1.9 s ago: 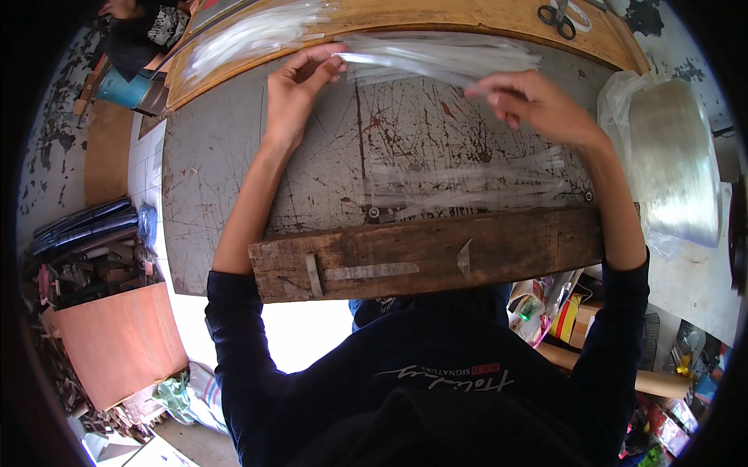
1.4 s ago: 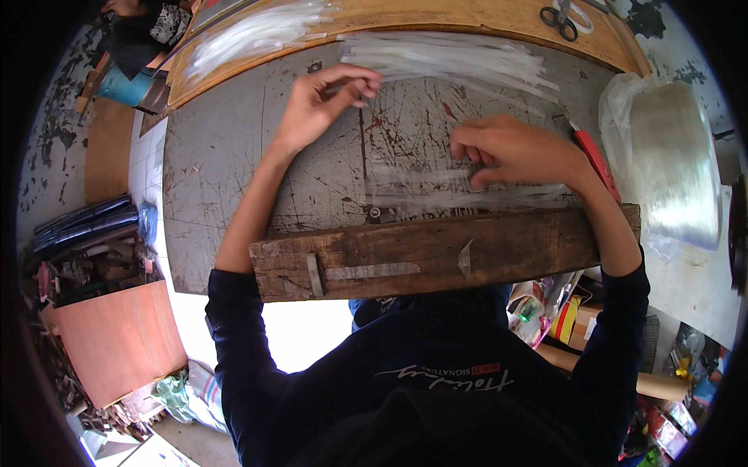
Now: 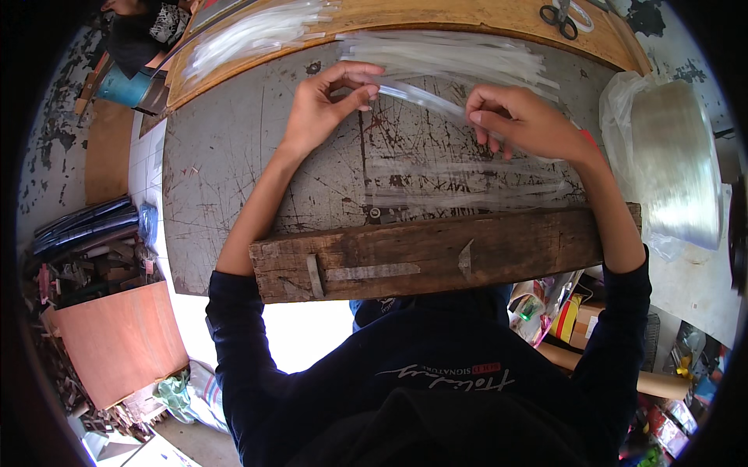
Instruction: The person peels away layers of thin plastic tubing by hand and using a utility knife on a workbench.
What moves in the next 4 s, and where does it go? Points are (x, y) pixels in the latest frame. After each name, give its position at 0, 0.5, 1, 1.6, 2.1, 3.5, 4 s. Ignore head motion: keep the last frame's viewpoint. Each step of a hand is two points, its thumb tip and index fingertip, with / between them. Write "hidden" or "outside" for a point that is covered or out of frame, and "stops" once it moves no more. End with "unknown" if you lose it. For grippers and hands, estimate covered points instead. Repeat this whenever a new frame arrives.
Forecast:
clear plastic strips: (423, 98) (417, 78) hidden hidden hidden hidden hidden
clear plastic strips: hidden hidden hidden (434, 149) (428, 108) hidden hidden
clear plastic strips: hidden hidden hidden hidden hidden (426, 143) (426, 122)
left hand: (373, 92)/(380, 72) (348, 71)/(354, 59) (345, 75)/(356, 60) (391, 153)/(410, 127) (387, 118)/(400, 97) (390, 147)/(410, 124) (392, 131)/(404, 113)
right hand: (474, 118)/(475, 124) (489, 111)/(485, 113) (475, 167)/(464, 147) (477, 150)/(475, 142) (472, 117)/(479, 119) (470, 154)/(463, 139) (464, 124)/(455, 126)

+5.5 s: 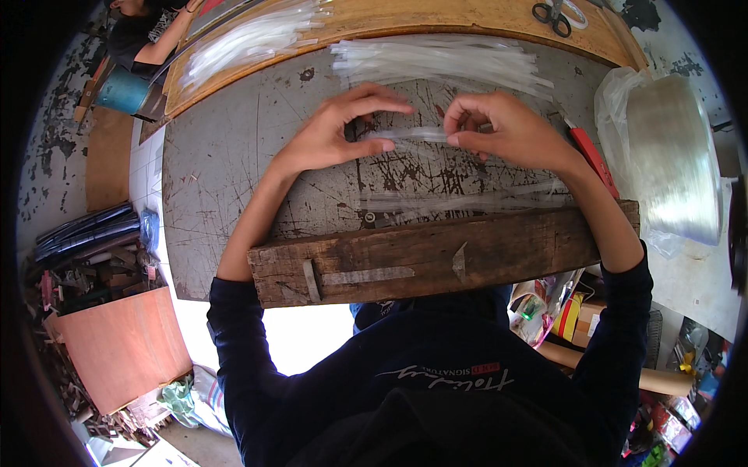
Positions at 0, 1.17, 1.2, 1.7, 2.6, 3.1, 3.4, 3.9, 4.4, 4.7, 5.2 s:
clear plastic strips: hidden hidden hidden hidden hidden hidden hidden hidden (416, 197) (421, 188) (424, 148)
left hand: (393, 144)/(411, 110) (341, 66)/(341, 37) (339, 66)/(339, 38) (384, 141)/(403, 118) (385, 147)/(404, 120) (386, 139)/(404, 118) (395, 144)/(417, 127) (347, 81)/(357, 59) (378, 120)/(393, 111) (383, 130)/(399, 121) (388, 153)/(404, 132)
right hand: (449, 141)/(453, 138) (501, 65)/(495, 41) (496, 70)/(491, 44) (465, 160)/(452, 136) (464, 148)/(466, 141) (459, 153)/(462, 145) (453, 148)/(458, 144) (509, 74)/(492, 49) (459, 208)/(445, 188) (460, 185)/(458, 172) (455, 148)/(461, 146)

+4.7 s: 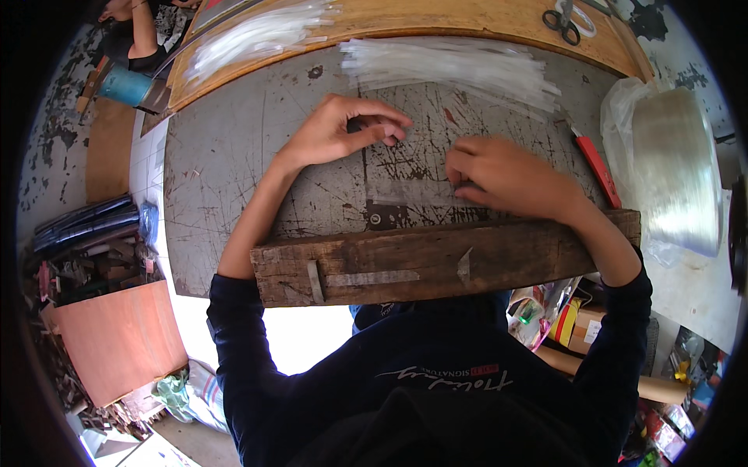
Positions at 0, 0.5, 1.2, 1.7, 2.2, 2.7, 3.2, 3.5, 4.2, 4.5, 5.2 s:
clear plastic strips: (427, 190) (430, 150) hidden hidden hidden hidden hidden hidden hidden hidden hidden
clear plastic strips: hidden hidden hidden (432, 163) (428, 165) (427, 140) hidden hidden hidden hidden hidden
clear plastic strips: hidden hidden hidden hidden hidden hidden hidden (427, 173) (429, 149) stops
left hand: (390, 131)/(406, 122) (395, 154)/(411, 133) (365, 100)/(382, 78) (387, 151)/(409, 139) (389, 154)/(409, 135) (390, 143)/(406, 131) (379, 147)/(409, 102) (374, 175)/(410, 148) (381, 153)/(405, 138) (376, 142)/(407, 130) (378, 147)/(404, 130)
right hand: (465, 188)/(464, 176) (461, 152)/(467, 150) (483, 131)/(476, 102) (468, 176)/(465, 165) (467, 177)/(466, 169) (463, 143)/(469, 138) (501, 116)/(493, 84) (483, 185)/(470, 159) (479, 160)/(482, 151) (480, 160)/(482, 150) (479, 155)/(480, 145)

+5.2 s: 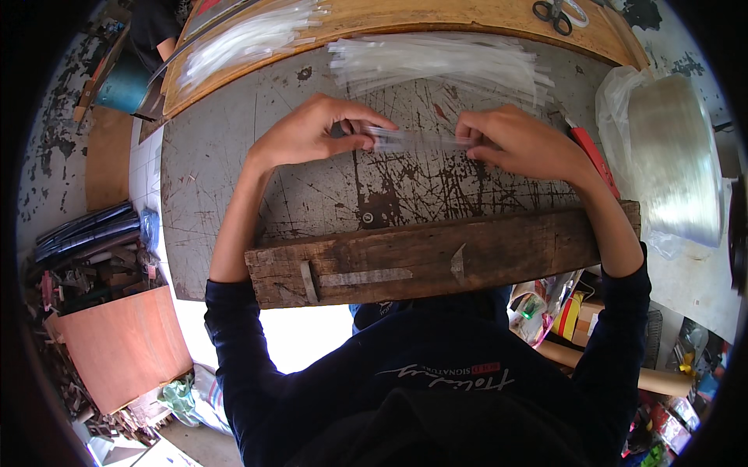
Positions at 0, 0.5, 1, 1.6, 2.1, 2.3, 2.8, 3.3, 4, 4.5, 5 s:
long clear plastic tubing: hidden hidden hidden hidden hidden hidden hidden (633, 242) (597, 317) (488, 283) (417, 310)
clear plastic strips: (418, 140) (416, 140) (405, 71) (416, 89) hidden hidden hidden hidden hidden hidden hidden
left hand: (369, 146)/(394, 128) (367, 141)/(378, 128) (363, 96)/(366, 60) (380, 105)/(380, 89) (405, 78)/(413, 32) (404, 74)/(413, 38) (298, 160)/(294, 95) (266, 368)/(268, 332) (560, 338)/(571, 325) (346, 335)/(341, 323) (367, 327)/(354, 314)
right hand: (471, 149)/(472, 140) (465, 145)/(470, 140) (465, 92)/(464, 85) (459, 99)/(443, 73) (490, 83)/(485, 33) (488, 75)/(485, 37) (643, 172)/(639, 123) (636, 245)/(626, 248) (655, 304)/(643, 302) (610, 247)/(596, 254) (472, 318)/(472, 295)

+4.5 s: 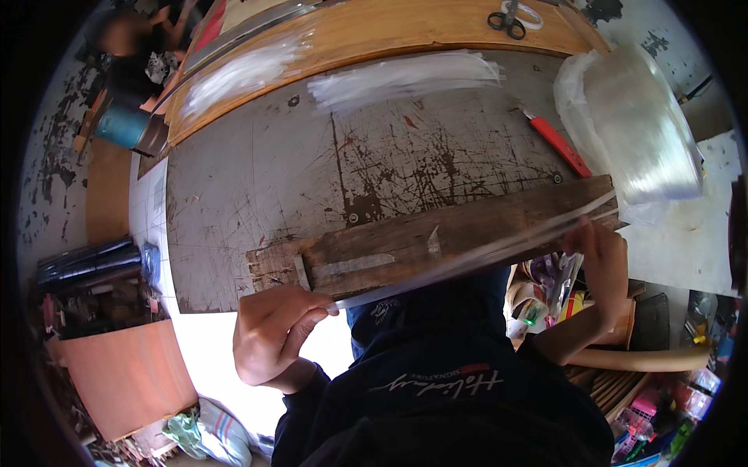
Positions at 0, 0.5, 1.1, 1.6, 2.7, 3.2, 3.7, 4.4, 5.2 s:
long clear plastic tubing: (467, 260) (401, 286) (405, 257) (411, 251) (340, 285) (340, 268) (341, 269) (345, 275) (438, 252)
left hand: (338, 316)/(334, 306) (357, 307)/(345, 297) (400, 268)/(388, 238) (398, 264)/(388, 236) (323, 300)/(308, 296) (312, 289)/(306, 279) (318, 288)/(311, 277) (333, 295)/(329, 274) (310, 313)/(342, 278)
right hand: (587, 218)/(576, 230) (455, 292)/(450, 267) (419, 275)/(403, 242) (420, 268)/(416, 237) (351, 285)/(336, 274) (352, 268)/(348, 259) (353, 275)/(351, 265) (354, 283)/(345, 267) (549, 228)/(543, 222)

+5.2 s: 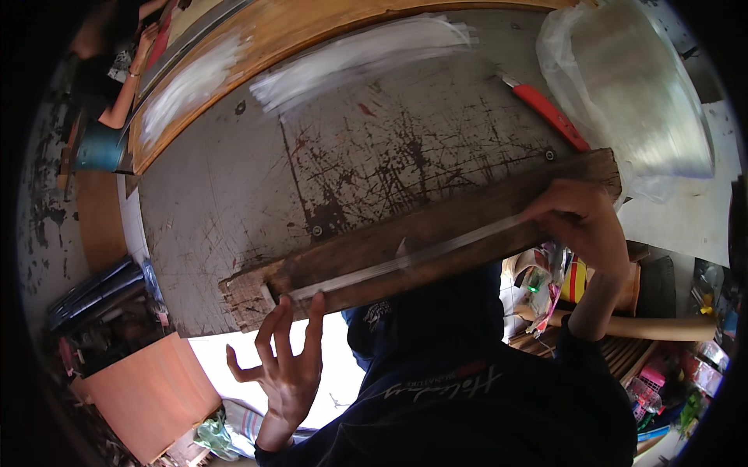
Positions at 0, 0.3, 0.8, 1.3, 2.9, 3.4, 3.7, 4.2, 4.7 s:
red utility knife: (547, 112) (547, 112) (547, 112) (547, 112) (529, 275) (526, 284) (523, 293) (522, 281) (529, 289)
long clear plastic tubing: (411, 258) (412, 260) (397, 264) (395, 264) (392, 270) (384, 274) (377, 276) stops
left hand: (293, 330)/(314, 296) (294, 329)/(308, 298) (450, 295)/(458, 265) (483, 250)/(501, 226) (483, 257)/(501, 233) (493, 242)/(499, 235) (493, 247)/(501, 239) (496, 248)/(500, 237) (494, 254)/(499, 229)
right hand: (539, 216)/(532, 210) (536, 220)/(526, 216) (538, 221)/(527, 217) (545, 212)/(537, 204) (515, 288)/(533, 280) (509, 293)/(532, 289) (509, 308)/(528, 287) (502, 293)/(526, 277) (522, 295)/(533, 291)

